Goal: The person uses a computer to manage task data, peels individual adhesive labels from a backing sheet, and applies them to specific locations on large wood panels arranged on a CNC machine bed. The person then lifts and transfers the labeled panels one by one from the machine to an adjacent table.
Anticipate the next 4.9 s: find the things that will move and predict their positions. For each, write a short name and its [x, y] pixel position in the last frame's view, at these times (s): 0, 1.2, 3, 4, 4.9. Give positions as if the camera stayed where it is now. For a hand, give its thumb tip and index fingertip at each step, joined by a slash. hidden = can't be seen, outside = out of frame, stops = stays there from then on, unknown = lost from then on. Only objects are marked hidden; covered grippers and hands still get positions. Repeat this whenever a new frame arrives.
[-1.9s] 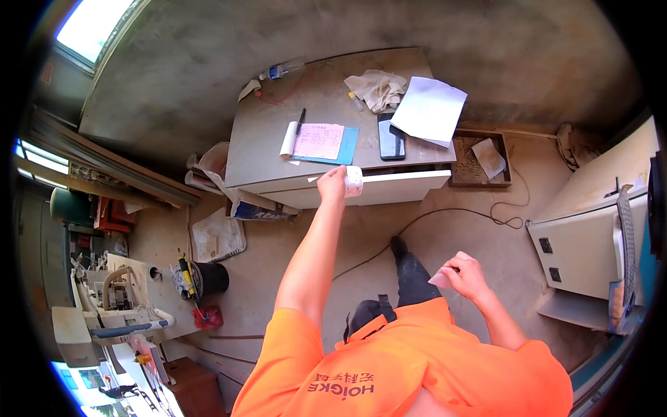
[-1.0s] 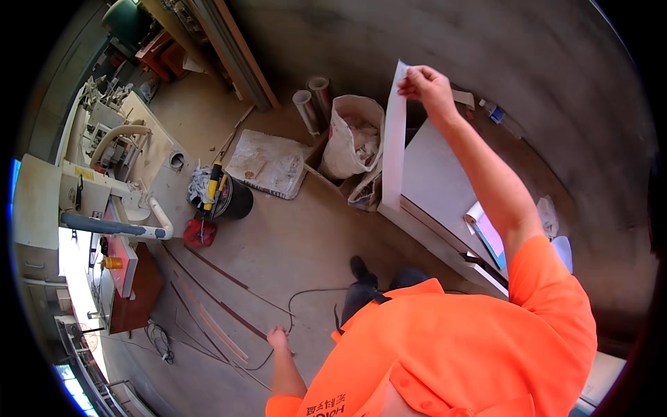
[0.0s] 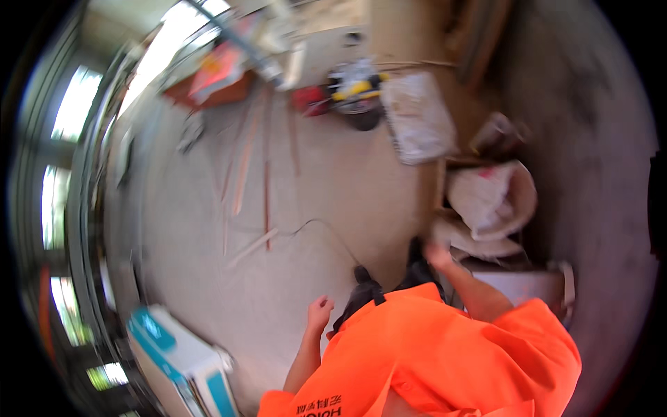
left hand: [330, 301]/[325, 296] [248, 328]/[253, 328] [138, 292]/[140, 293] [129, 298]/[131, 299] [122, 303]/[125, 304]
right hand: [427, 252]/[428, 247] [252, 234]/[253, 233] [137, 251]/[137, 250] [111, 264]/[114, 263] [116, 270]/[118, 271]

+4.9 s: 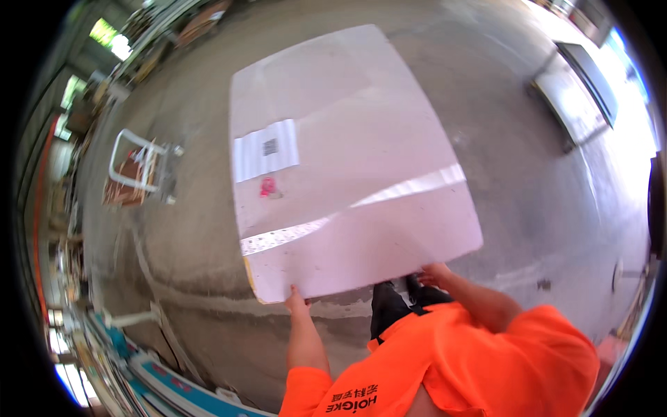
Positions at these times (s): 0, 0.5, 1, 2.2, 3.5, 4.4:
white-topped rolling table: [344, 172] [360, 112] [250, 52] stops
black-topped rolling table: [582, 89] [582, 89] [582, 89] [558, 102] [554, 99] [523, 126]
left hand: [299, 283]/[300, 292] [415, 228]/[407, 210] [408, 206]/[401, 204] [531, 301]/[522, 310] [560, 315]/[554, 318] [502, 376]/[496, 378]
right hand: [429, 268]/[424, 271] [469, 244]/[470, 237] [497, 270]/[496, 270] [597, 167]/[594, 167] [572, 150]/[571, 152] [529, 189]/[526, 191]

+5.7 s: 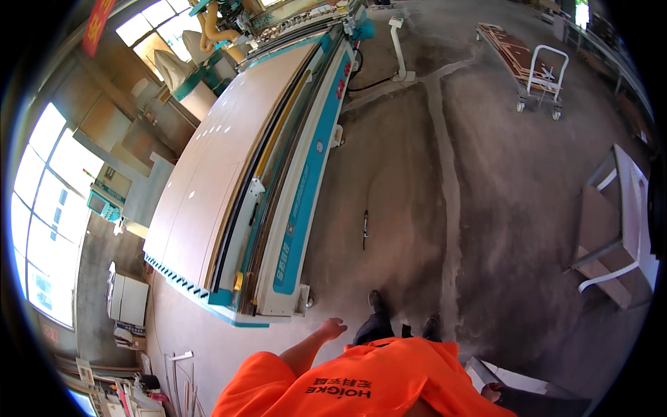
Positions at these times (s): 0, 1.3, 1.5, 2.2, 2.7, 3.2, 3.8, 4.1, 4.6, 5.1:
black-topped rolling table: [526, 396] hidden hidden hidden hidden hidden hidden hidden [448, 395] [448, 395]
L-shaped wood offcut strip: hidden [208, 190] [207, 180] [238, 114] [296, 55] [305, 45] [286, 32] [283, 50] [280, 56] [270, 57]
left hand: [347, 327]/[342, 322] [229, 230]/[221, 229] [232, 233]/[225, 232] [287, 206]/[276, 205] [333, 131]/[321, 129] [332, 106]/[321, 100] [307, 52]/[302, 55] [292, 77]/[284, 82] [369, 145]/[377, 147] [334, 178]/[340, 186]
right hand: [498, 383]/[496, 382] [382, 164]/[384, 166] [364, 191]/[365, 193] [289, 166]/[289, 170] [335, 92]/[335, 96] [339, 37]/[338, 40] [316, 62]/[315, 66] [301, 72]/[303, 75] [307, 79]/[306, 77] [286, 141]/[283, 144]

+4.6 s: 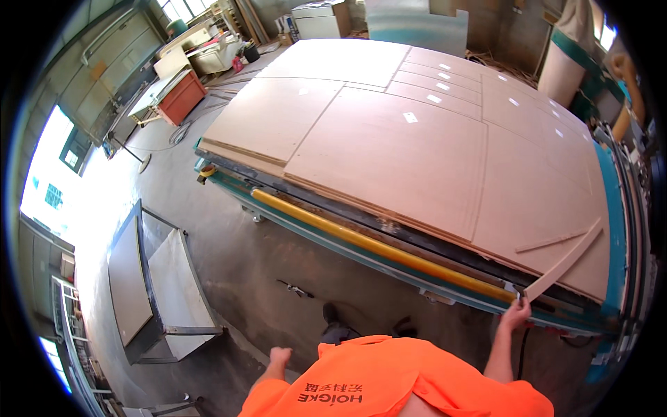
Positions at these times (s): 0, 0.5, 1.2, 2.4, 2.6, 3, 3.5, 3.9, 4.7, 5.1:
L-shaped wood offcut strip: [566, 263] [571, 249] stops
large labeled wood panel: [333, 60] [333, 60] [333, 60] [333, 60] [333, 60] [333, 60] [333, 60] [315, 77] [308, 65] [298, 41]
left hand: [291, 349]/[287, 354] [242, 292]/[245, 294] [203, 294]/[208, 299] [174, 164]/[175, 166] [192, 135]/[193, 136] [243, 73]/[247, 71] [290, 56]/[300, 47] [296, 56]/[309, 51] [296, 44]/[295, 44] [273, 5]/[271, 8]
right hand: [518, 300]/[524, 297] [308, 252]/[308, 245] [196, 198]/[197, 198] [204, 114]/[207, 113] [227, 101]/[231, 101] [243, 93]/[247, 93] [263, 86]/[265, 86] [259, 96]/[258, 99] [252, 85]/[254, 88] [251, 74]/[253, 78]

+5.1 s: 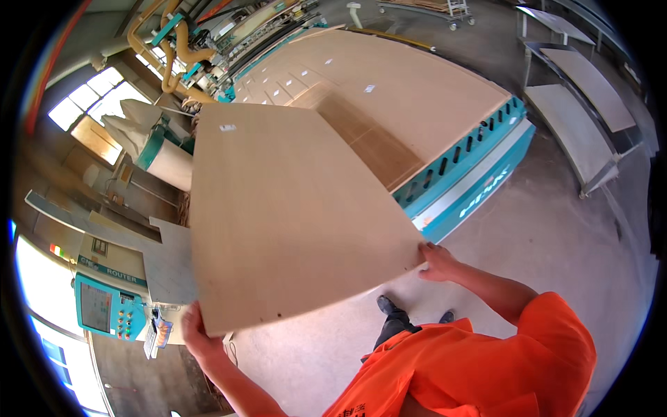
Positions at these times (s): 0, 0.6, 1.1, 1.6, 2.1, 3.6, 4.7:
large labeled wood panel: [292, 214] [433, 106] [439, 137] [459, 134] [475, 123] [585, 87] [595, 96]
left hand: [186, 307]/[200, 312] [412, 223]/[406, 232] [416, 237]/[413, 250] [462, 224]/[460, 242] [519, 197]/[521, 206] [525, 69]/[525, 76] [554, 63]/[551, 71]
right hand: [422, 272]/[423, 249] [517, 101]/[515, 94] [534, 164]/[530, 164] [536, 149]/[532, 150] [539, 151]/[535, 151] [628, 125]/[626, 129] [621, 143]/[621, 149]

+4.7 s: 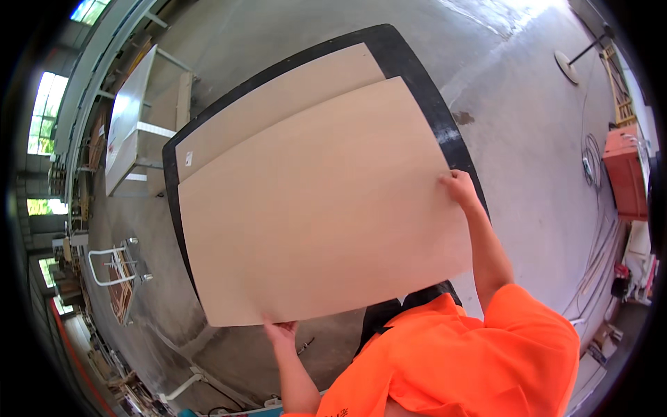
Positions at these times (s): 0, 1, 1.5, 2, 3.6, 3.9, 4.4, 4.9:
large labeled wood panel: [323, 208] [339, 178] [341, 184] [292, 244] [276, 299] stops
left hand: [261, 309]/[272, 306] [343, 277]/[306, 272] [344, 280]/[308, 275] [362, 325]/[344, 313] [399, 415]/[400, 414] outside outside outside/[476, 416]
right hand: [443, 177]/[446, 176] [410, 103]/[412, 107] [423, 120]/[419, 109] [388, 194]/[388, 169] [336, 306]/[317, 306] [401, 413]/[391, 414] outside [390, 408]/[377, 408]

